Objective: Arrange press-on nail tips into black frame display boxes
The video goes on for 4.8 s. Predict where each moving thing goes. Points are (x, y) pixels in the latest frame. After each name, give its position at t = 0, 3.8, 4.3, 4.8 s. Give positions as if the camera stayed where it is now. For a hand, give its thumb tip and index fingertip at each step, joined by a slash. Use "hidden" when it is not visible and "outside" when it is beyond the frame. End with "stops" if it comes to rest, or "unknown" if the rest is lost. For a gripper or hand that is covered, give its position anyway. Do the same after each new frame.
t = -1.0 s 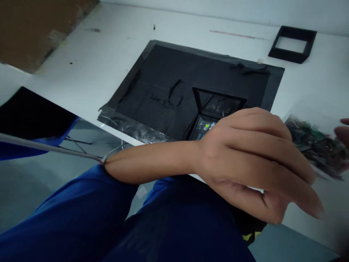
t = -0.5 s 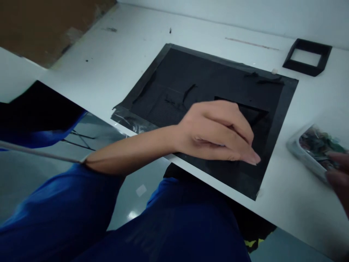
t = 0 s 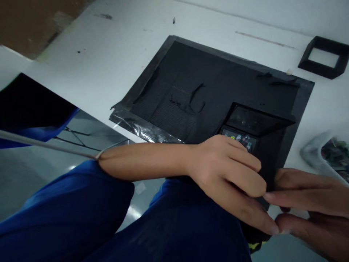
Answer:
right hand: (276, 230)/(266, 204) (246, 165)/(245, 158) (250, 166)/(245, 156) (249, 167)/(243, 162)

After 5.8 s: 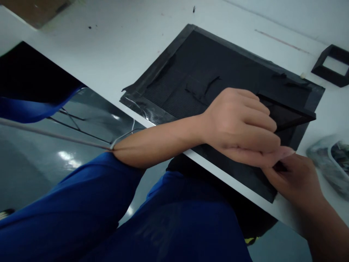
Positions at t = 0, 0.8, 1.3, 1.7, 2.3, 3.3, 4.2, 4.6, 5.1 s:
left hand: (287, 155)/(253, 144) (275, 183)/(242, 160) (262, 162)/(242, 154) (258, 153)/(243, 152) (253, 140)/(241, 140) (274, 123)/(230, 123) (288, 99)/(283, 98) (276, 113)/(265, 114) (247, 142)/(246, 136)
right hand: (259, 157)/(256, 153) (262, 164)/(261, 162) (260, 165)/(259, 161) (260, 165)/(259, 160) (260, 166)/(260, 162) (262, 160)/(255, 153) (262, 138)/(256, 129) (266, 141)/(255, 136) (264, 142)/(248, 131)

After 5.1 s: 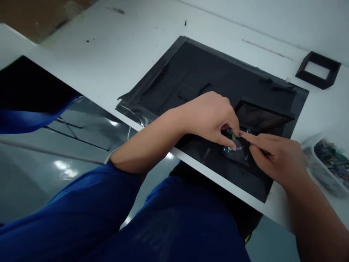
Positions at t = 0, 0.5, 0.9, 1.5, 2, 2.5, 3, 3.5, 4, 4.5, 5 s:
blue-silver decorated nail tip: (248, 132) (246, 131) (247, 131) (248, 132) (248, 132) (247, 132) (252, 136) (255, 138) (251, 137) hidden hidden
left hand: (237, 144)/(237, 138) (236, 140)/(238, 138) (233, 133)/(238, 136) (230, 137)/(236, 133) (229, 135)/(235, 126) (229, 132)/(234, 128) (231, 131)/(235, 129) (232, 136)/(231, 131) (235, 135)/(234, 129) (236, 136)/(230, 129) (234, 133)/(231, 129)
right hand: (254, 144)/(239, 133) (253, 143)/(241, 132) (252, 146)/(241, 135) (260, 145)/(252, 134) (256, 142)/(252, 134) (253, 140)/(249, 134) (258, 141)/(252, 134) (257, 142)/(252, 135) (255, 144)/(250, 137) (247, 144)/(243, 131) (244, 143)/(236, 133)

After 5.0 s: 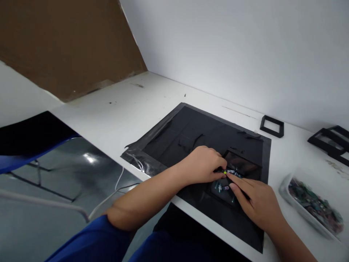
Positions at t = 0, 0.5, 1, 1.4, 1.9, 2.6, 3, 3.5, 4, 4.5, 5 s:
left hand: (225, 176)/(222, 172) (224, 176)/(222, 172) (221, 177)/(222, 169) (223, 177)/(224, 168) (231, 181)/(229, 175) (232, 177)/(230, 175) (232, 179)/(229, 178) (229, 180)/(227, 178) (231, 177)/(224, 174) (236, 179)/(228, 177) (240, 167)/(227, 165)
right hand: (234, 185)/(227, 175) (235, 186)/(228, 174) (237, 181)/(230, 174) (239, 180)/(232, 173) (243, 182)/(239, 177) (244, 184)/(238, 180) (244, 180)/(240, 176) (242, 183)/(242, 180) (242, 182)/(247, 185) (239, 175)/(247, 186) (244, 182)/(248, 187)

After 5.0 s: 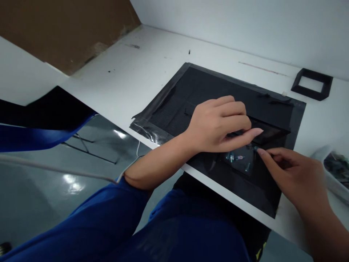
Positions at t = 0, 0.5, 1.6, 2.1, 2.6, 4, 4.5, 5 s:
left hand: (261, 133)/(242, 132) (264, 133)/(243, 134) (262, 131)/(243, 137) (262, 130)/(243, 137) (262, 131)/(242, 138) (262, 134)/(236, 142) stops
right hand: (260, 153)/(265, 158) (258, 153)/(262, 157) (255, 147)/(262, 161) (260, 150)/(261, 155) (255, 155)/(257, 152) (265, 143)/(263, 149) (258, 151)/(262, 148) (252, 150)/(259, 156)

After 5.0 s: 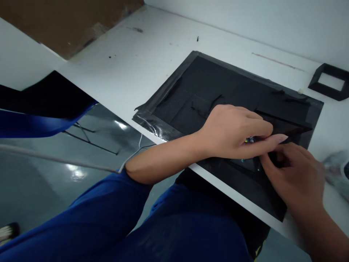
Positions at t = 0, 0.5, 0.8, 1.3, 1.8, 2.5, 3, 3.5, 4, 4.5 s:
left hand: (287, 140)/(250, 142) (291, 143)/(250, 146) (286, 132)/(248, 141) (250, 140)/(247, 140) (245, 147)/(250, 141) (249, 144)/(246, 138) (251, 141)/(249, 140) (245, 140)/(245, 139) (242, 137)/(240, 133) (248, 142)/(247, 141)
right hand: (262, 150)/(269, 156) (267, 148)/(271, 153) (268, 147)/(274, 147) (269, 151)/(271, 150) (268, 150)/(270, 150) (269, 151)/(270, 152) (269, 151)/(270, 154) (269, 152)/(271, 154) stops

